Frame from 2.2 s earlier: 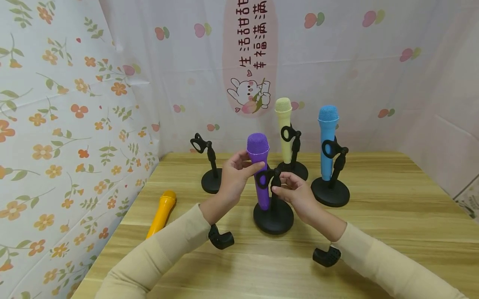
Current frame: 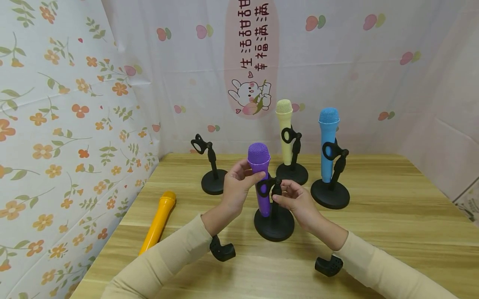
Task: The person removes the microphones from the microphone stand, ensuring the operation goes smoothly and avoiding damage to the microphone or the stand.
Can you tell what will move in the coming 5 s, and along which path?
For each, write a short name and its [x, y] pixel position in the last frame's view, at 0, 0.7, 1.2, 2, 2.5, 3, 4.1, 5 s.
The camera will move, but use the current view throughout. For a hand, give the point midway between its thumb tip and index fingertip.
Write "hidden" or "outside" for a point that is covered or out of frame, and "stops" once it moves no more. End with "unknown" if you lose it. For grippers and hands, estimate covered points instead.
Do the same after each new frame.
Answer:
purple microphone: [261, 180] [261, 181] [262, 181] [262, 177] [260, 173] [260, 171] [257, 164] [254, 159]
left hand: [263, 166] [265, 167] [265, 167] [264, 164] [263, 159] [260, 156] [255, 149] [251, 142]

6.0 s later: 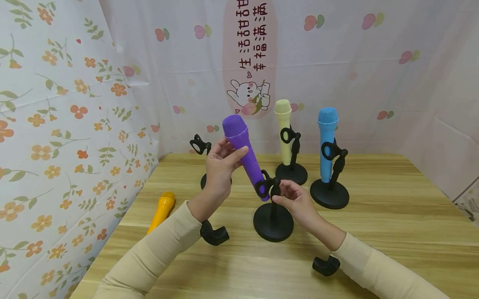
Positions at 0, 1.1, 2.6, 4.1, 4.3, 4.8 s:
purple microphone: [249, 159] [242, 159] [236, 158] [228, 170] [227, 173] [227, 179]
left hand: [243, 141] [234, 143] [226, 143] [221, 148] [222, 151] [224, 156]

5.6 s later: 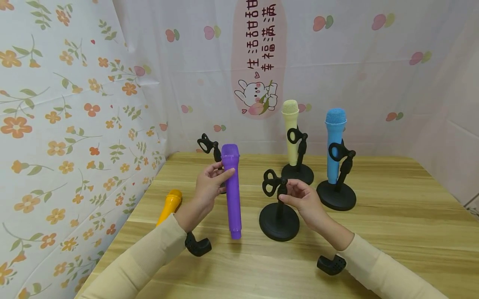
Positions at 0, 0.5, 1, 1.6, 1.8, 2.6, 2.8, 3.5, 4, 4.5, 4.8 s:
purple microphone: [233, 192] [231, 198] [227, 205] [220, 210] [219, 212] [209, 219] [205, 220] [198, 225] [193, 228] stops
black microphone stand: [281, 207] [281, 205] [282, 200] [279, 189] [278, 185] [272, 169] [271, 167] [266, 161] [263, 159] [262, 157] [260, 156]
left hand: [233, 166] [232, 172] [230, 179] [224, 183] [223, 185] [215, 191] [212, 192] [205, 198] [203, 201] [200, 203] [201, 204]
right hand: [285, 191] [286, 190] [287, 184] [285, 172] [283, 168] [276, 150] [275, 148] [268, 142] [265, 141] stops

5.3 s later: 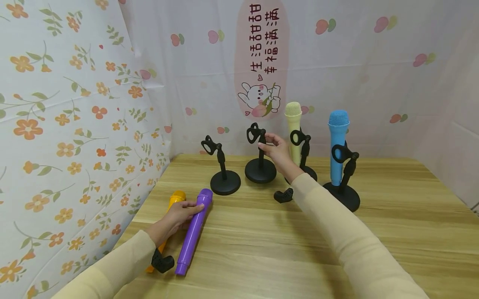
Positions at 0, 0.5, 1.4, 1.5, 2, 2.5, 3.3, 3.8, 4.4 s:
right hand: [263, 139] [262, 140] [264, 142] [263, 143] [263, 145] [263, 145] [263, 145] [264, 146] [268, 148]

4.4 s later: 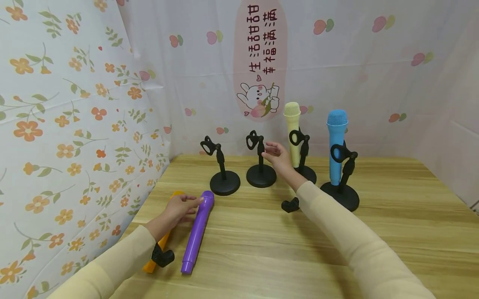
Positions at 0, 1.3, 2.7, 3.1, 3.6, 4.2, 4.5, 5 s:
left hand: [201, 200] [225, 183] [265, 160] [272, 152] [279, 141] [285, 129] [290, 126] [295, 122]
right hand: [267, 148] [288, 155] [311, 155] [311, 152] [309, 146] stops

